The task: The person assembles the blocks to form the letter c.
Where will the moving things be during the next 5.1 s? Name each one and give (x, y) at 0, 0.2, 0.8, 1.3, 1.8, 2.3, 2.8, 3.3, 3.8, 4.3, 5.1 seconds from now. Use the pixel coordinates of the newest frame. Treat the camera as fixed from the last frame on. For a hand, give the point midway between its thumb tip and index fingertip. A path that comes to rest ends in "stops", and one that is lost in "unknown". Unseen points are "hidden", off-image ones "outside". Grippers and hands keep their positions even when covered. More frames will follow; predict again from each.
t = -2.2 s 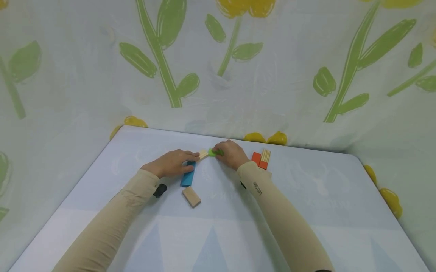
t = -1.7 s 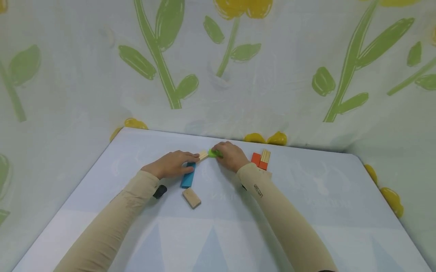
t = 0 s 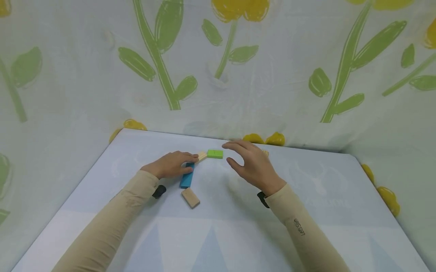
plain wooden block: (261, 173) (261, 173) (261, 173) (261, 173) (261, 173) (261, 173) (261, 173) (259, 176) (258, 181) (258, 183) (256, 173)
right hand: (224, 154) (232, 154) (253, 160) (260, 164) (261, 171) (260, 173) (260, 175) (259, 178) (258, 184) (258, 185) (256, 177)

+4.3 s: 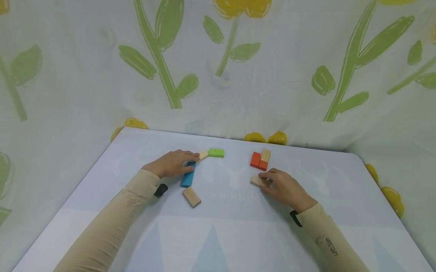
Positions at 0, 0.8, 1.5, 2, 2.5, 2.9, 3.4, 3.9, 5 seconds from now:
plain wooden block: (260, 182) (257, 173) (248, 174) (242, 176) (236, 181) (231, 183) (223, 186) (217, 191) (217, 201)
right hand: (260, 185) (257, 176) (247, 177) (242, 179) (236, 183) (231, 186) (223, 189) (217, 194) (215, 204)

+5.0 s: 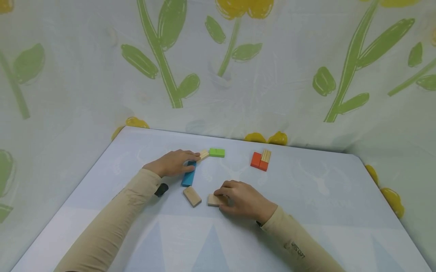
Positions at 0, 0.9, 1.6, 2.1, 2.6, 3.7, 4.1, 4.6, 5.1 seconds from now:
right hand: (216, 203) (212, 206) (210, 206) (209, 206) (209, 206) (212, 205) (216, 200) (228, 187) (244, 179)

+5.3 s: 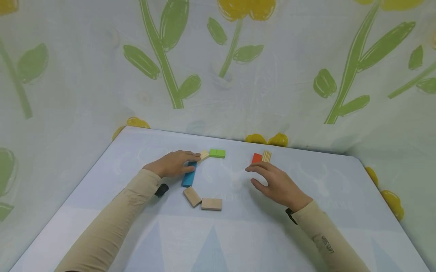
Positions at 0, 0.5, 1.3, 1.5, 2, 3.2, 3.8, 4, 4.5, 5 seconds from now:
striped wooden block: (266, 157) (266, 157) (266, 157) (266, 158) (266, 158) (272, 163) (275, 165) (276, 165) (279, 162) (272, 153)
right hand: (249, 178) (260, 170) (266, 159) (265, 158) (265, 160) (273, 165) (275, 167) (276, 168) (280, 164) (273, 156)

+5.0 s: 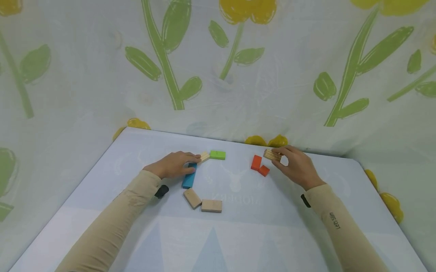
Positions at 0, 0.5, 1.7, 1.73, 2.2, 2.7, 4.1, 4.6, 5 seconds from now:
striped wooden block: (272, 155) (263, 150) (240, 149) (240, 150) (237, 155) (236, 157) stops
right hand: (273, 158) (263, 152) (239, 151) (238, 152) (236, 156) (234, 159) stops

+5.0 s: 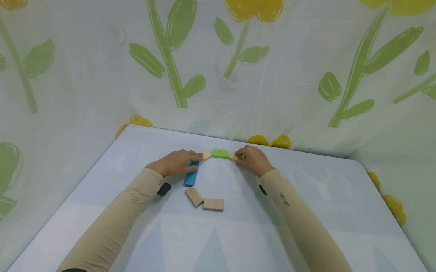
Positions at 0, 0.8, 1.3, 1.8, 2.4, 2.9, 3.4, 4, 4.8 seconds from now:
right hand: (234, 159) (238, 152) (246, 148) (255, 152) (254, 158) (251, 161) (251, 160) (251, 162) (255, 157)

